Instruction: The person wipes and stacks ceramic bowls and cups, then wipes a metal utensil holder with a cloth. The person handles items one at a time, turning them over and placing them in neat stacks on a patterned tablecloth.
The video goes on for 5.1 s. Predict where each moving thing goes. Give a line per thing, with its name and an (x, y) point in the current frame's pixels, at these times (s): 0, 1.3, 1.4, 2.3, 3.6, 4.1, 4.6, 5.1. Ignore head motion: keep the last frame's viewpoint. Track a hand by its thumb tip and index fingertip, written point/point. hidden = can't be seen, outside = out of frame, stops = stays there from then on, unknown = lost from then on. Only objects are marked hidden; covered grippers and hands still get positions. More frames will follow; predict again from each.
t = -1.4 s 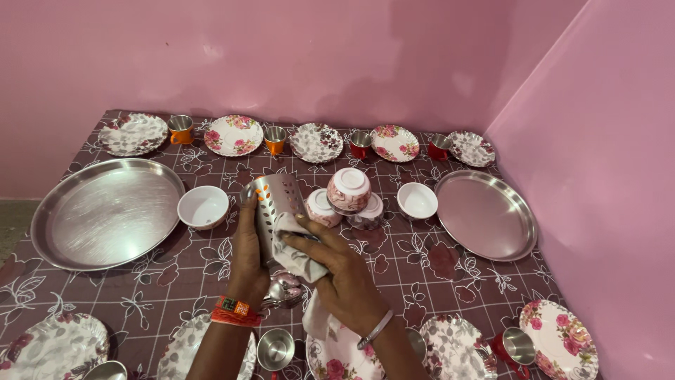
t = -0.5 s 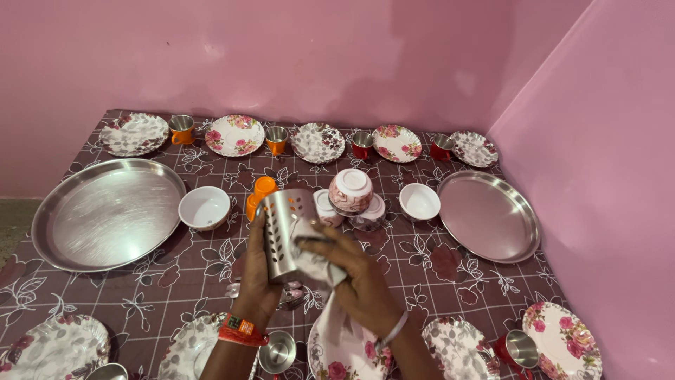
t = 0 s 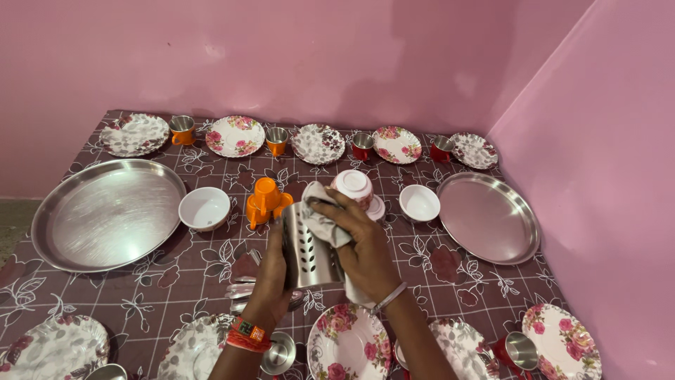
perforated steel utensil holder: (311, 246) (322, 232) (328, 233) (323, 232) (320, 235) (335, 233) (340, 234) (329, 231)
white patterned cloth: (325, 220) (352, 251) (357, 246) (352, 246) (316, 221) (371, 260) (376, 261) (328, 226)
left hand: (277, 222)/(305, 221) (346, 277)/(306, 186) (343, 292)/(314, 188) (340, 271)/(289, 189) (318, 253)/(279, 196) (355, 278)/(296, 189) (344, 290)/(307, 188) (334, 260)/(297, 190)
right hand: (334, 233)/(313, 206) (331, 244)/(339, 199) (337, 249)/(343, 201) (341, 200)/(339, 184) (320, 252)/(306, 224) (355, 211)/(341, 202) (350, 236)/(348, 203) (326, 263)/(315, 233)

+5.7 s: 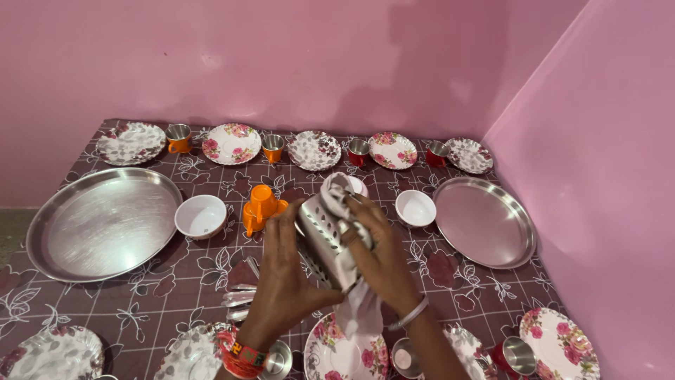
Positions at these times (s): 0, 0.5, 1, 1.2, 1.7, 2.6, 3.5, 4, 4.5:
perforated steel utensil holder: (328, 243) (320, 241) (331, 241) (330, 243) (316, 244) (324, 247) (318, 249) (328, 249) (314, 243)
white patterned cloth: (350, 237) (333, 240) (375, 287) (364, 270) (321, 227) (348, 242) (342, 241) (360, 250) (325, 243)
right hand: (346, 227)/(344, 199) (320, 243)/(327, 202) (358, 240)/(348, 217) (334, 261)/(344, 215) (322, 261)/(312, 221) (320, 261)/(334, 204) (332, 263)/(337, 222) (337, 238)/(337, 208) (329, 282)/(317, 243)

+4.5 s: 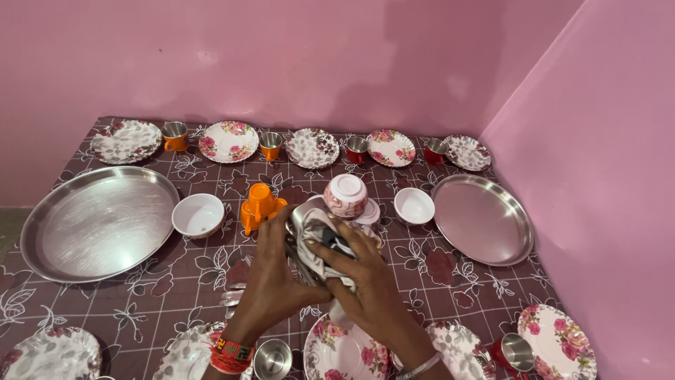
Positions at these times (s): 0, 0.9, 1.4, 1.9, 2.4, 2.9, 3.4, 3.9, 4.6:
perforated steel utensil holder: (311, 243) (320, 241) (308, 240) (321, 243) (313, 247) (330, 243) (322, 244) (323, 251) (319, 251)
white patterned cloth: (323, 243) (356, 259) (318, 244) (358, 266) (317, 227) (373, 303) (348, 235) (344, 239) (325, 230)
left hand: (328, 293)/(290, 205) (332, 290)/(294, 192) (318, 288)/(280, 202) (329, 299)/(287, 201) (327, 291)/(294, 200) (340, 304)/(294, 199) (334, 295)/(295, 200) (337, 299)/(301, 201) (337, 292)/(299, 202)
right hand: (327, 282)/(314, 243) (331, 262)/(333, 231) (315, 277)/(307, 243) (341, 214)/(331, 209) (320, 261)/(316, 224) (355, 227)/(332, 229) (340, 245)/(340, 227) (334, 231)/(331, 212) (330, 255)/(330, 222)

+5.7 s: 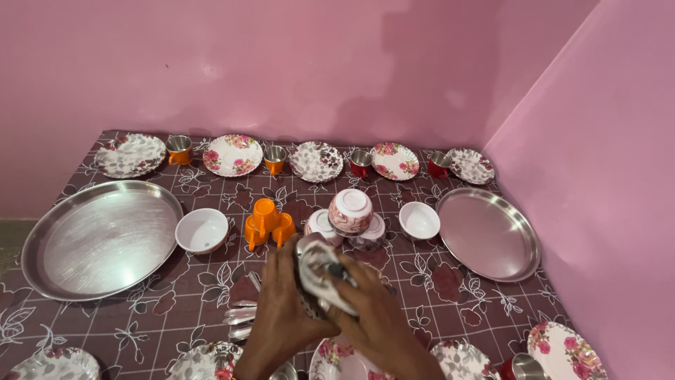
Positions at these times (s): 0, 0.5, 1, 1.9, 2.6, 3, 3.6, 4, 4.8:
perforated steel utensil holder: (316, 277) (332, 276) (319, 269) (339, 278) (336, 275) (325, 263) (313, 257) (310, 277) (309, 266)
white patterned cloth: (322, 272) (370, 295) (318, 269) (364, 269) (372, 297) (364, 313) (362, 257) (326, 253) (338, 255)
left hand: (338, 326)/(292, 234) (345, 331)/(302, 232) (332, 313)/(286, 225) (354, 335)/(308, 228) (345, 329)/(309, 227) (332, 289)/(284, 231) (277, 257)/(298, 261) (283, 266)/(305, 264) (268, 265)/(289, 257)
right hand: (329, 311)/(321, 270) (349, 244)/(342, 248) (323, 311)/(317, 268) (342, 281)/(346, 256) (357, 242)/(346, 243) (384, 256)/(368, 249) (362, 271)/(360, 242) (334, 276)/(328, 249) (327, 265)/(330, 241)

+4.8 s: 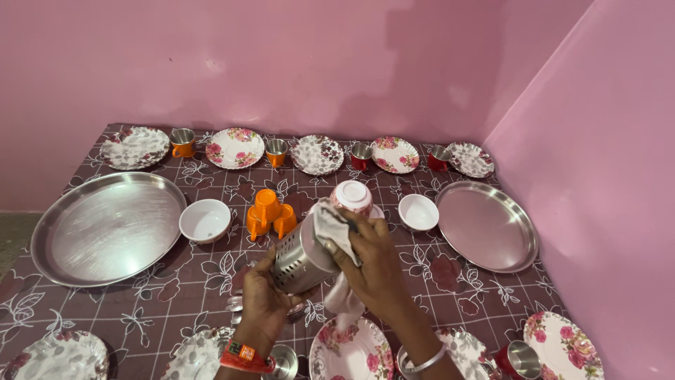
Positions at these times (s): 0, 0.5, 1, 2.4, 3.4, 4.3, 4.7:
perforated steel utensil holder: (309, 253) (324, 247) (322, 255) (344, 275) (326, 273) (327, 273) (316, 256)
white patterned cloth: (337, 241) (357, 246) (334, 239) (348, 241) (331, 259) (331, 258) (363, 268)
left hand: (269, 252)/(289, 245) (328, 280)/(292, 219) (343, 306)/(308, 222) (355, 314)/(332, 235) (345, 308)/(320, 231) (348, 311)/(321, 235) (334, 301)/(308, 227)
right hand: (327, 250)/(329, 227) (324, 277)/(346, 221) (314, 289)/(327, 244) (348, 259)/(340, 242) (335, 284)/(326, 257) (333, 279)/(323, 254) (361, 282)/(351, 263)

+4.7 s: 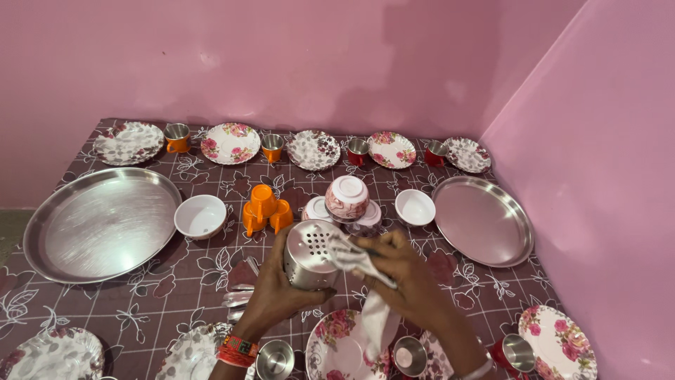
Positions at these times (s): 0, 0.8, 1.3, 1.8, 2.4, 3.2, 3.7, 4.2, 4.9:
perforated steel utensil holder: (313, 253) (316, 251) (323, 269) (301, 248) (312, 264) (305, 259) (303, 256) (293, 258) (303, 257)
white patterned cloth: (361, 266) (343, 277) (329, 246) (360, 253) (332, 232) (340, 248) (338, 243) (307, 250) (328, 260)
left hand: (332, 298)/(305, 224) (334, 293)/(306, 226) (341, 307)/(316, 229) (322, 284)/(288, 221) (296, 237)/(304, 225) (285, 236)/(304, 238) (277, 234)/(299, 231) (275, 231)/(292, 222) (285, 232)/(284, 226)
right hand: (359, 280)/(349, 260) (343, 294)/(335, 272) (328, 265)/(320, 247) (357, 255)/(354, 235) (331, 244)/(325, 215) (341, 239)/(336, 232) (321, 276)/(330, 247) (288, 297)/(311, 232) (297, 295)/(326, 224)

